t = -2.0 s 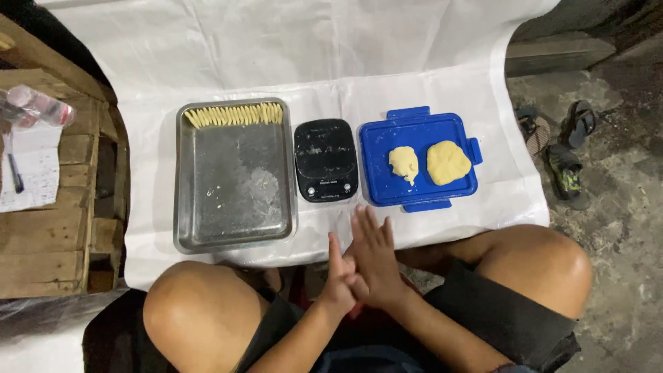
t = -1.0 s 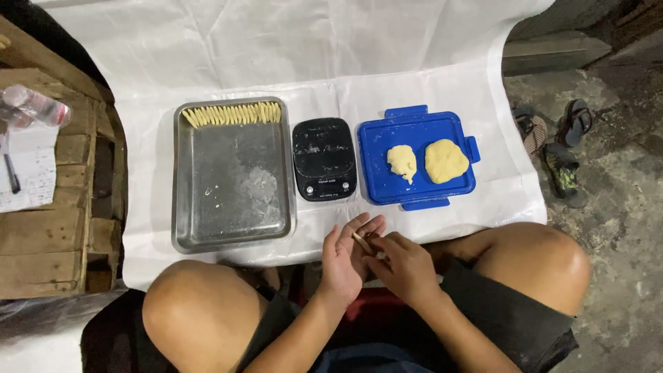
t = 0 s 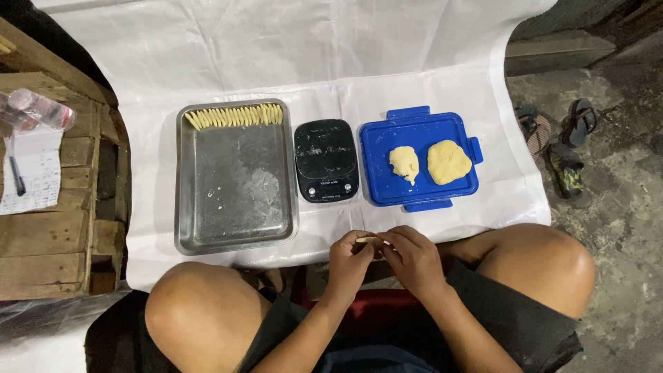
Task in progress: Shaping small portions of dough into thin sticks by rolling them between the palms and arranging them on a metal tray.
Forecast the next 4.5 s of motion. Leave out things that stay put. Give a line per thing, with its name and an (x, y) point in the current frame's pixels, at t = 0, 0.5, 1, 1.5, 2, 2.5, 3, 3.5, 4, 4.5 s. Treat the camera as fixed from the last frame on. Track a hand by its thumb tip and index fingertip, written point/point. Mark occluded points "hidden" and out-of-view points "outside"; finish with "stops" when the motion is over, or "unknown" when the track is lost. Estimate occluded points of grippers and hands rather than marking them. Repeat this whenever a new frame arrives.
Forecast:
thin dough stick: (365, 239) (334, 224) (340, 229) hidden hidden hidden (381, 238) hidden hidden hidden
small dough bit: hidden (406, 212) (407, 180) stops
left hand: (382, 238)/(384, 239) (349, 219)/(350, 224) (356, 224)/(355, 220) (365, 229)/(374, 233) (391, 246)/(386, 230) (387, 239)/(383, 218) (385, 238)/(384, 234) (388, 238)/(395, 239) (351, 241)/(392, 237) (349, 245)/(385, 226)
right hand: (385, 240)/(378, 235) (403, 213)/(402, 214) (416, 183)/(418, 175) (382, 225)/(377, 214) (400, 223)/(389, 218) (386, 246)/(374, 242) (387, 235)/(384, 236) (395, 226)/(377, 209) (372, 263)/(373, 213) (369, 271)/(376, 218)

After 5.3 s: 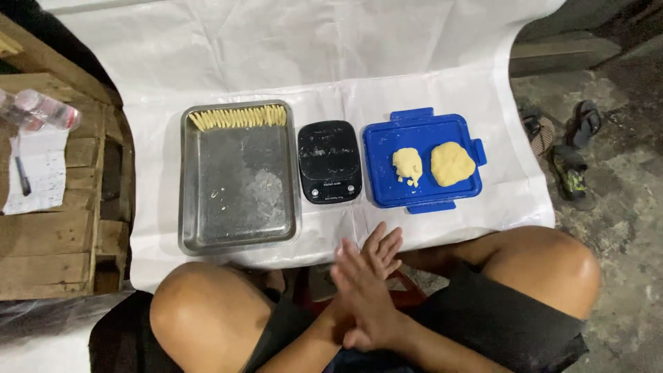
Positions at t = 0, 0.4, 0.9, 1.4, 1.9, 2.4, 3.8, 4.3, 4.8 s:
thin dough stick: hidden hidden hidden (371, 231) (382, 238) (377, 228) (262, 126) (267, 118) (265, 119)
left hand: (356, 243)/(391, 225) (356, 284)/(365, 246) (357, 231)/(384, 232) (374, 232)/(376, 222) (367, 230)/(365, 217) (365, 217)/(372, 225) (262, 132)/(257, 131) (270, 123)/(264, 120) (270, 120)/(265, 114)
right hand: (350, 333)/(343, 257) (365, 268)/(371, 222) (372, 262)/(374, 216) (372, 247)/(377, 219) (371, 248)/(368, 242) (382, 233)/(380, 232) unknown

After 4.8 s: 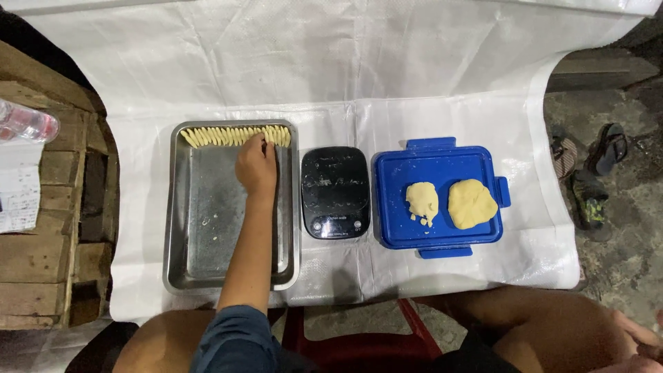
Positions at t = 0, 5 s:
right hand: (639, 346)/(624, 320) (553, 298)/(548, 285)

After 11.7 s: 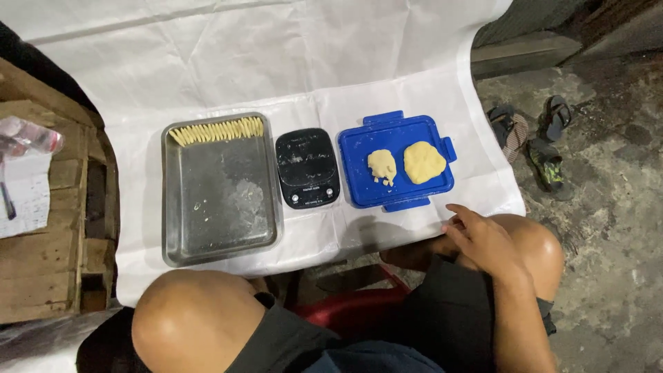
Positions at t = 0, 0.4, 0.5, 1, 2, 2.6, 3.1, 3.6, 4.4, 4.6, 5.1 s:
right hand: (446, 228)/(447, 207) (437, 225)/(439, 206) (423, 218)/(426, 197) (390, 176)/(391, 166) (388, 181)/(389, 184) (383, 180)/(380, 177) (380, 184)/(378, 182) (363, 202)/(358, 198) (341, 235)/(338, 221) (347, 234)/(339, 216) (348, 232)/(346, 228)

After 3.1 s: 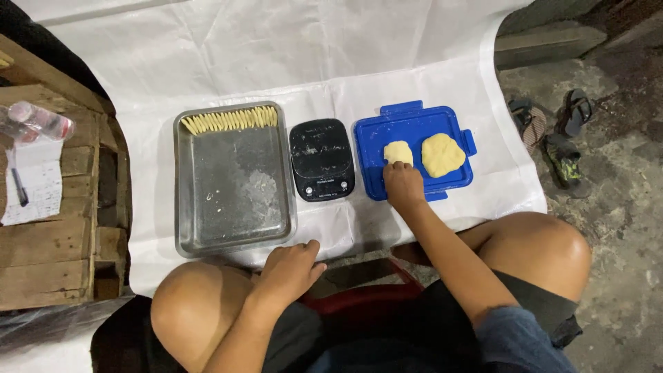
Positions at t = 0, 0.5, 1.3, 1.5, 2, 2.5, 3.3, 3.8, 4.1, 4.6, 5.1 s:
left hand: (321, 264)/(311, 263) (344, 222)/(365, 225) (357, 207)/(368, 229) (362, 207)/(378, 223) (363, 215)/(379, 223) (367, 215)/(374, 225) (367, 212)/(380, 222) (367, 208)/(373, 217) (366, 215)/(367, 222) (361, 204)/(369, 213) (346, 207)/(355, 215)
right hand: (395, 178)/(392, 175) (380, 196)/(375, 192) (358, 229)/(354, 216) (363, 228)/(355, 210) (364, 226)/(363, 223) (368, 227)/(364, 214) (362, 225)/(358, 212) (367, 221)/(359, 210) (362, 224)/(355, 212) (363, 218)/(359, 213) (392, 186)/(400, 177)

